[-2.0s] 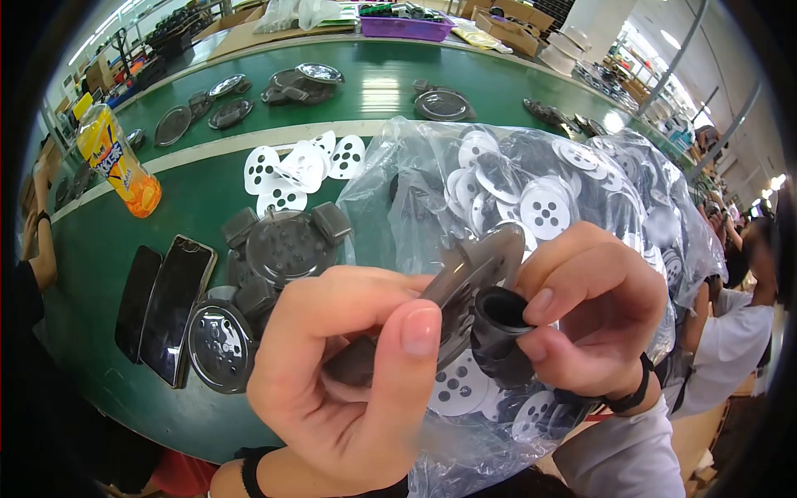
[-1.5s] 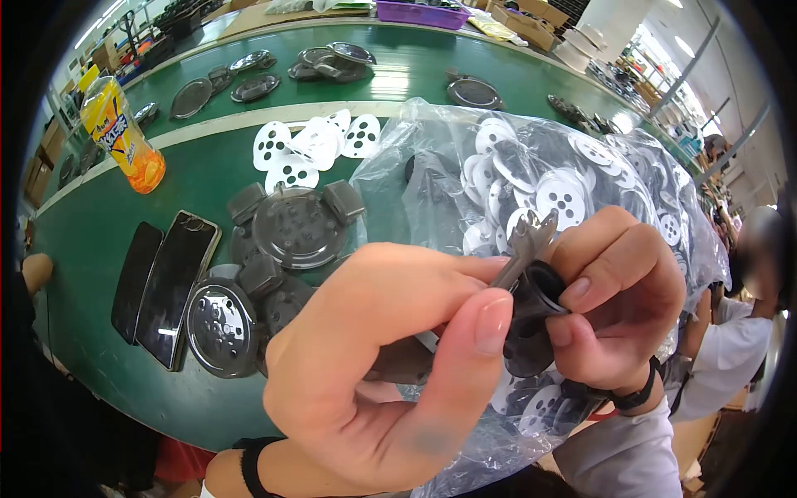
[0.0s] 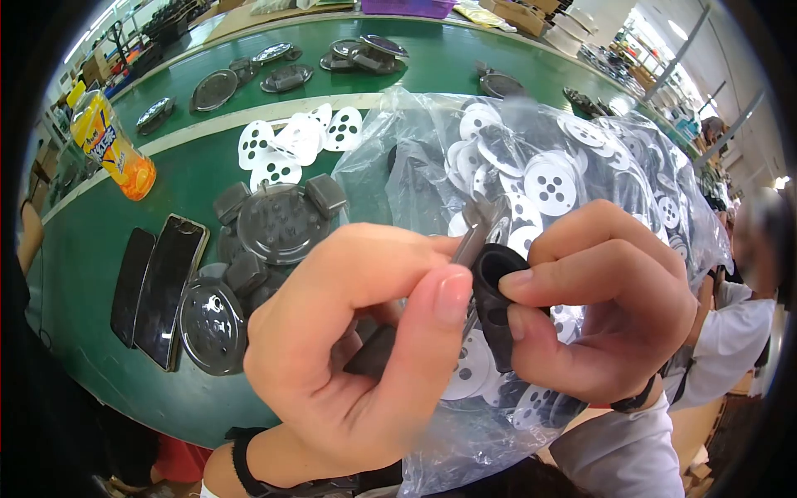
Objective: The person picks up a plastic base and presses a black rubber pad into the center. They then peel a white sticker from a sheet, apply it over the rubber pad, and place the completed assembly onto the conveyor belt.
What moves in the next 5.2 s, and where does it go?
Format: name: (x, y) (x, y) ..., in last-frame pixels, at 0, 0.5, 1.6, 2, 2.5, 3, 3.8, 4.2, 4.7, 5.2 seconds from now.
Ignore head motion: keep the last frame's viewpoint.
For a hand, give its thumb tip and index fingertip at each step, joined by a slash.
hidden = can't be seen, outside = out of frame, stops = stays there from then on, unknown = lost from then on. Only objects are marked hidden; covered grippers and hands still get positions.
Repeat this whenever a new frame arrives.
smoky translucent plastic base: (463, 261) (458, 267) (463, 291) (453, 278) (465, 313) (473, 306) (493, 238) outside (416, 5) (416, 5)
black rubber pad: (498, 299) (490, 293) (496, 304) (480, 315) (471, 331) (472, 310) (496, 241) outside (416, 4) (416, 4)
smoky translucent plastic base: hidden hidden hidden hidden hidden hidden hidden (362, 302) (362, 302) (336, 316)
left hand: (446, 281)/(431, 278) (461, 294)/(435, 286) (465, 326)/(421, 312) (420, 302)/(393, 302) (325, 263)/(351, 296) (380, 209)/(395, 228) (419, 208)/(405, 178) (320, 172)/(329, 166) (335, 181)/(346, 189) (187, 150)/(209, 171)
right hand: (528, 317)/(534, 290) (527, 308)/(527, 285) (520, 333)/(519, 311) (476, 391)/(488, 306) (669, 304)/(544, 169) (534, 239)/(466, 250) (509, 244)/(460, 206) outside/(419, 9) (438, 73)/(440, 66) (372, 345)/(331, 259)

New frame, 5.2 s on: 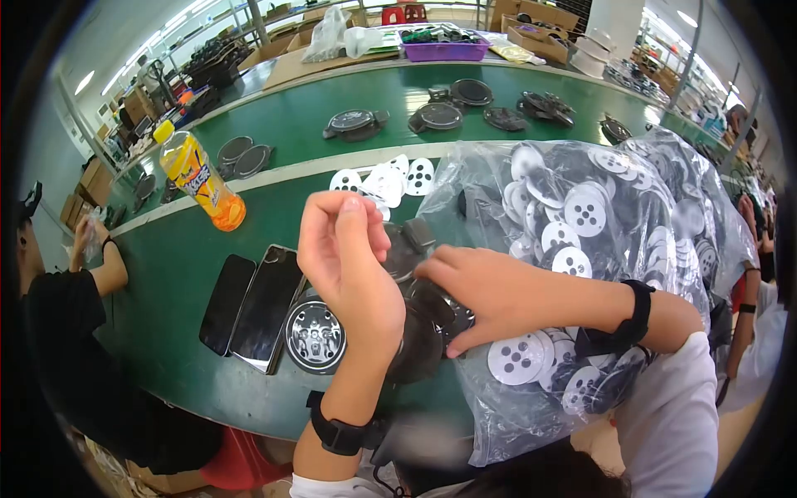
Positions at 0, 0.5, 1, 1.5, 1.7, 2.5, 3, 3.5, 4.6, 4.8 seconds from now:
smoky translucent plastic base: (438, 311) (452, 216) (384, 201) (400, 202) (432, 224) (524, 306) (521, 317) (518, 322) stops
black rubber pad: hidden hidden hidden (484, 204) (497, 186) (540, 280) (546, 289) stops
left hand: (351, 200)/(367, 215) (448, 203)/(440, 183) (372, 201)/(365, 177) (392, 200)/(367, 172) (428, 220)/(420, 183) (532, 309)/(526, 302) (538, 325)/(527, 316) (541, 326)/(536, 313) (546, 329)/(533, 317) (545, 330)/(530, 319)
right hand: (456, 339)/(427, 276) (474, 190)/(464, 144) (501, 221)/(506, 189) (501, 200)/(494, 189) (523, 170)/(515, 150) (566, 291)/(559, 273) (566, 286)/(563, 276) (564, 296)/(562, 283) stops

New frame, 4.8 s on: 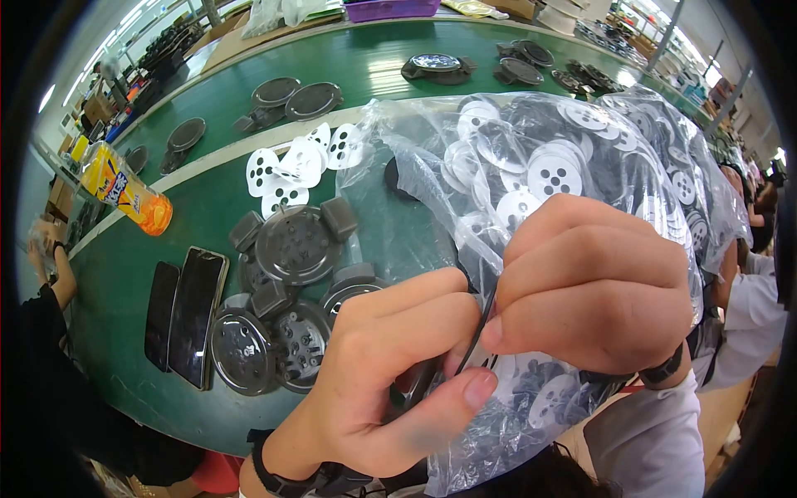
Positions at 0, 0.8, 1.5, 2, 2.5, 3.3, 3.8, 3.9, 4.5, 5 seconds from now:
smoky translucent plastic base: (417, 381) (418, 376) (413, 374) (416, 375) (414, 376) (414, 368) (414, 365) (415, 366) (423, 374) (417, 357)
black rubber pad: (479, 330) (479, 327) (472, 329) (474, 329) (471, 329) (468, 326) (466, 324) (465, 326) (472, 353) (460, 341)
left hand: (481, 381)/(457, 363) (479, 370)/(459, 357) (479, 388)/(464, 348) (480, 385)/(469, 344) (478, 387)/(481, 313) (474, 372)/(475, 320) (474, 377)/(475, 316) (471, 374)/(476, 318) (446, 386)/(482, 330) (446, 361)/(438, 347)
right hand: (505, 332)/(501, 326) (504, 347)/(495, 337) (487, 330)/(498, 315) (491, 332)/(502, 318) (497, 329)/(494, 315) (488, 322)/(497, 314) (478, 331)/(496, 308) (480, 332)/(498, 302) (471, 325)/(497, 300) (471, 343)/(505, 308)

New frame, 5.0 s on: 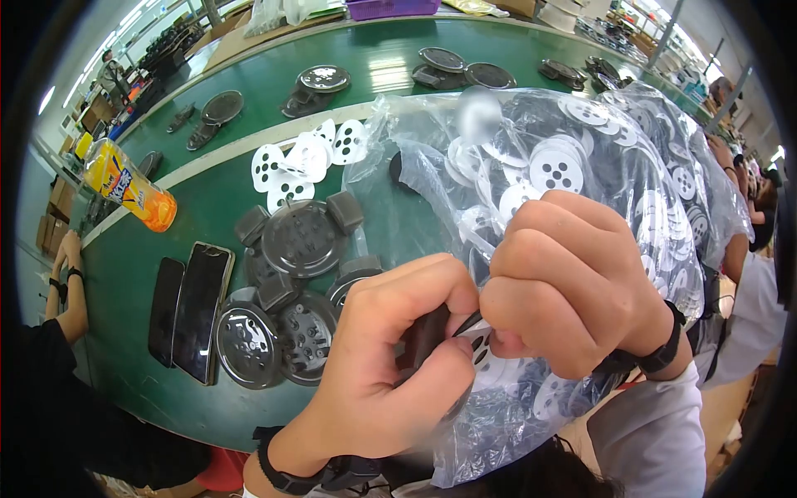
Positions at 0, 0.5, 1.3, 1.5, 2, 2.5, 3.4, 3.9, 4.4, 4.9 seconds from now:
smoky translucent plastic base: (426, 342) (441, 376) (408, 313) (419, 344) (178, 254) (503, 376) (520, 274) (489, 358) (455, 319) (448, 296)
black rubber pad: (468, 325) (461, 288) (441, 204) (475, 235) (124, 150) (532, 271) (560, 349) (540, 419) (523, 341) (507, 326)
white five-hole sticker backing: (483, 351) (460, 329) (551, 86) (414, 121) (356, 137) (306, 155) stops
left hand: (454, 346)/(447, 332) (448, 316)/(437, 318) (378, 219)/(376, 260) (403, 247)/(389, 286) (98, 226)/(127, 215) (417, 280)/(469, 283) (445, 325)/(431, 231) outside/(418, 349) (380, 438)/(388, 358) (359, 372)/(396, 346)
right hand: (478, 326)/(512, 292) (513, 300)/(503, 277) (582, 84)/(576, 84) (437, 106)/(431, 102) (305, 97)/(300, 93) (651, 405)/(436, 148) (563, 369)/(564, 409) (537, 437)/(572, 401) (511, 363)/(533, 324) (492, 352)/(529, 315)

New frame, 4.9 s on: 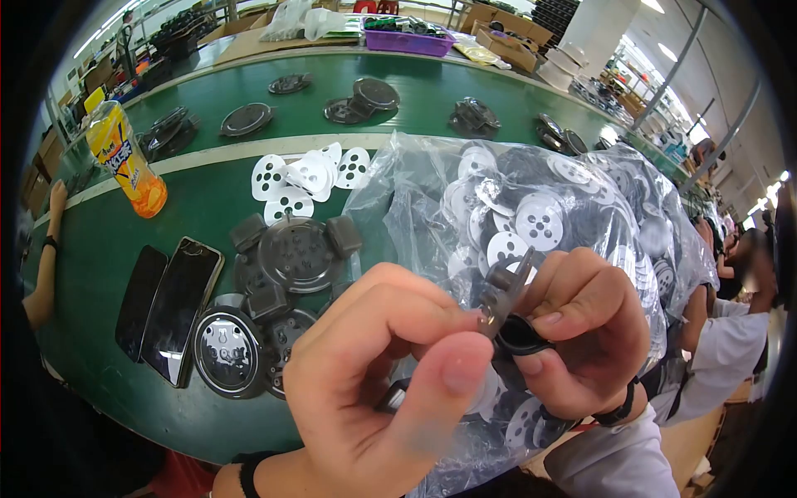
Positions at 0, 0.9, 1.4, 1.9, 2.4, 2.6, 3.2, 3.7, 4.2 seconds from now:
smoky translucent plastic base: (501, 305) (499, 313) (501, 313) (496, 317) (482, 315) (477, 318) (518, 292) (505, 298) (487, 269)
black rubber pad: (521, 339) (508, 345) (501, 353) (511, 347) (500, 334) (491, 336) (528, 298) (509, 301) (488, 273)
left hand: (460, 354)/(433, 353) (474, 369)/(435, 344) (483, 370)/(443, 337) (504, 371)/(449, 331) (467, 342)/(437, 332) (446, 318)/(421, 320) (503, 304)/(474, 255) (494, 308)/(461, 243) (494, 310)/(464, 258)
right hand: (504, 362)/(542, 328) (502, 360)/(543, 342) (473, 384)/(554, 311) (461, 377)/(557, 301) (500, 375)/(581, 272) (596, 307)/(595, 215) (557, 220)/(539, 253) (543, 245)/(528, 261) (526, 249)/(529, 258)

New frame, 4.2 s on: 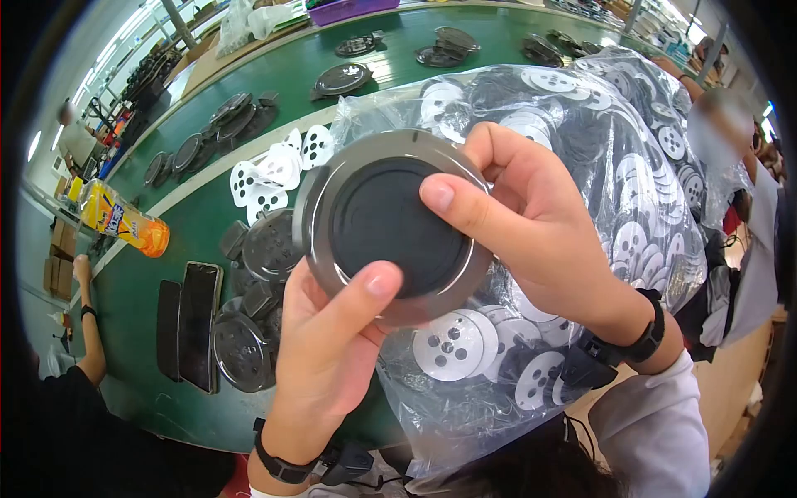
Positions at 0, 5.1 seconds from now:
right hand: (433, 192)/(455, 200) (376, 330)/(337, 286)

